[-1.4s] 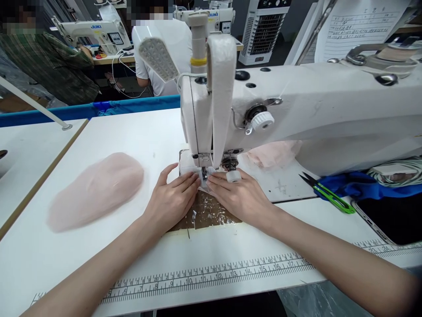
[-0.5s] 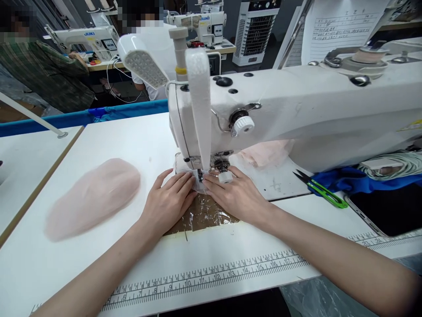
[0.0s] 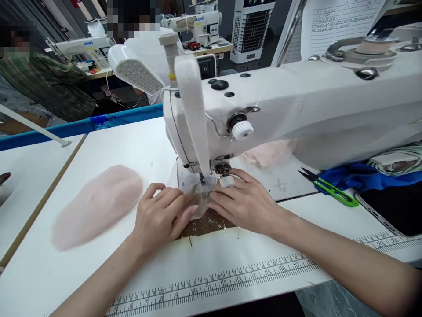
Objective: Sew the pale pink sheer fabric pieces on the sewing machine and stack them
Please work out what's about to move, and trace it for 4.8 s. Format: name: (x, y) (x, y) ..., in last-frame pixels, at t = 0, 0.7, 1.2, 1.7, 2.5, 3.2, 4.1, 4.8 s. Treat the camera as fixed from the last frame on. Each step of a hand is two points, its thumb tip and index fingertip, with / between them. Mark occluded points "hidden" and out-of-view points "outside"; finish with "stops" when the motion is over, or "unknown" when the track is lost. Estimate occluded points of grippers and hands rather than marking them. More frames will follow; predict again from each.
pale pink sheer fabric piece: (200, 195) (208, 212) (207, 211) (208, 211) (209, 208) (207, 208) (207, 200) (204, 191)
left hand: (191, 200)/(194, 198) (203, 202)/(208, 191) (204, 206)/(208, 191) (205, 206)/(208, 189) (204, 221)/(209, 204) (199, 212)/(206, 198) (201, 210)/(208, 195) (197, 213)/(208, 200)
right hand: (208, 203)/(209, 199) (219, 197)/(210, 197) (214, 197)/(211, 191) (214, 198)/(210, 189) (211, 232)/(213, 208) (217, 209)/(214, 212) (218, 201)/(211, 202) (215, 206)/(209, 204)

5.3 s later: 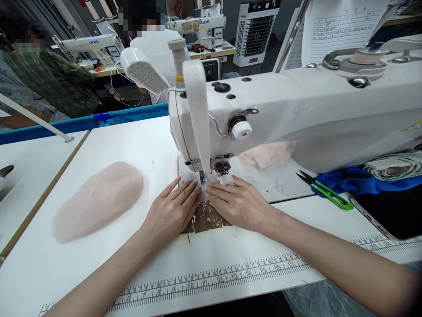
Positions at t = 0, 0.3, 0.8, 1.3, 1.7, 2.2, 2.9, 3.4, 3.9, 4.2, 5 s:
pale pink sheer fabric piece: (201, 186) (201, 187) (199, 182) (197, 178) (187, 180) (195, 210) (194, 214) (209, 259) (214, 262) (215, 261) (209, 255)
left hand: (197, 203)/(204, 189) (201, 211)/(204, 196) (201, 204)/(202, 187) (200, 197)/(199, 178) (200, 204)/(197, 188) (192, 200)/(181, 190) (181, 194)/(174, 210) (209, 216)/(196, 213) (204, 214)/(197, 211) (205, 219)/(202, 220) (198, 212)/(206, 213)
right hand: (213, 198)/(207, 196) (210, 203)/(206, 196) (208, 198)/(205, 189) (208, 196)/(206, 185) (219, 193)/(206, 189) (233, 192)/(216, 200) (224, 202)/(212, 207) (205, 212)/(213, 218) (208, 210)/(209, 213) (211, 211)/(213, 216) (213, 217)/(207, 212)

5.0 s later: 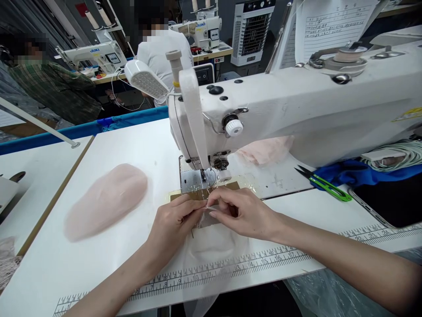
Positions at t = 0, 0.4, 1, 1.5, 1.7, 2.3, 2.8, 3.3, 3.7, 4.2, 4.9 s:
pale pink sheer fabric piece: (212, 247) (213, 246) (224, 249) (220, 236) (221, 232) (215, 217) (214, 213) (214, 213) (213, 210) (209, 202) (215, 190)
left hand: (201, 207)/(209, 208) (202, 209)/(204, 212) (210, 220)/(207, 228) (205, 213)/(212, 208) (208, 217)/(214, 207) (207, 206)/(212, 192) (206, 200)/(211, 186) (207, 199)/(211, 186) (206, 197)/(210, 184) (200, 210)/(209, 199) (196, 185)/(208, 186)
right hand: (215, 212)/(209, 207) (214, 210)/(205, 209) (217, 214)/(218, 221) (213, 195)/(212, 201) (210, 196)/(205, 192) (213, 198)/(208, 186) (214, 191)/(212, 185) (215, 191)/(211, 183) (215, 188)/(211, 183) (222, 210)/(222, 213) (219, 180)/(214, 181)

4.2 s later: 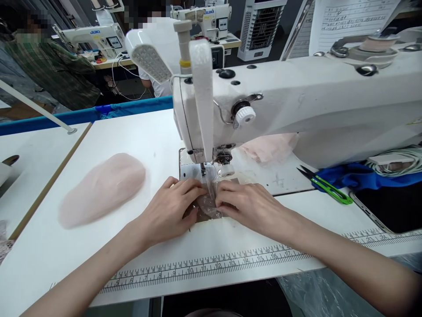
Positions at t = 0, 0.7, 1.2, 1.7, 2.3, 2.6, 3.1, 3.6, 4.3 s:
pale pink sheer fabric piece: (208, 197) (215, 185) (218, 186) (210, 192) (209, 186) (207, 180) (206, 183) (205, 180) (202, 176)
left hand: (198, 204)/(209, 194) (196, 180)/(207, 181) (204, 177)/(206, 192) (203, 201)/(213, 192) (201, 196)/(211, 189) (199, 187)/(209, 180) (204, 199)/(208, 190) (202, 195)/(207, 184) (201, 189)/(206, 178)
right hand: (221, 206)/(221, 208) (221, 175)/(214, 176) (210, 179)/(216, 180) (219, 190)/(219, 197) (221, 186)/(216, 192) (220, 180)/(213, 185) (213, 192)/(208, 186) (213, 189)/(209, 183) (213, 183)/(210, 178)

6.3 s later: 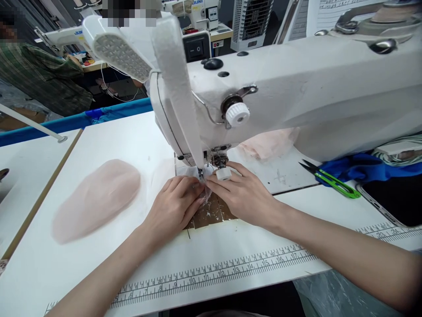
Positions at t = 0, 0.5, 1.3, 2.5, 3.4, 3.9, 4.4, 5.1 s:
pale pink sheer fabric piece: (198, 181) (197, 180) (195, 177) (198, 185) (197, 181) (195, 178) (194, 177) (189, 174)
left hand: (200, 197)/(206, 186) (204, 203)/(206, 184) (204, 207)/(207, 182) (195, 198)/(204, 188) (196, 200)/(205, 188) (195, 204)/(206, 192) (196, 201)/(205, 190) (198, 198)/(203, 184)
right hand: (222, 186)/(206, 184) (218, 185)/(208, 181) (220, 184)/(206, 181) (214, 191)/(210, 197) (216, 188)/(207, 192) (211, 191)/(205, 189) (210, 192)/(205, 189) (207, 188)/(204, 181)

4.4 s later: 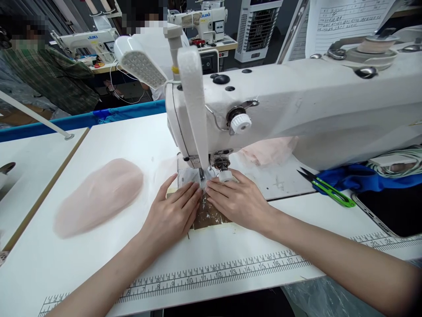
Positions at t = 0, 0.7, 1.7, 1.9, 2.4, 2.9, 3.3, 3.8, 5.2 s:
pale pink sheer fabric piece: (195, 179) (191, 176) (170, 238) (117, 302) (67, 222) (110, 192) (95, 201) stops
pale pink sheer fabric piece: hidden hidden hidden hidden hidden hidden hidden (268, 150) (220, 248)
left hand: (197, 202)/(206, 192) (199, 199)/(204, 186) (157, 235)/(157, 248) (111, 234)/(125, 239) (49, 181)/(68, 191) (103, 168)/(106, 168) (63, 169)/(74, 165) (221, 227)/(215, 231) (219, 221)/(214, 235)
right hand: (210, 194)/(206, 191) (208, 190)/(205, 184) (183, 268)/(169, 223) (110, 292)/(129, 279) (87, 188)/(95, 193) (134, 167)/(129, 162) (170, 199)/(161, 195) (291, 165)/(273, 161) (242, 210)/(241, 231)

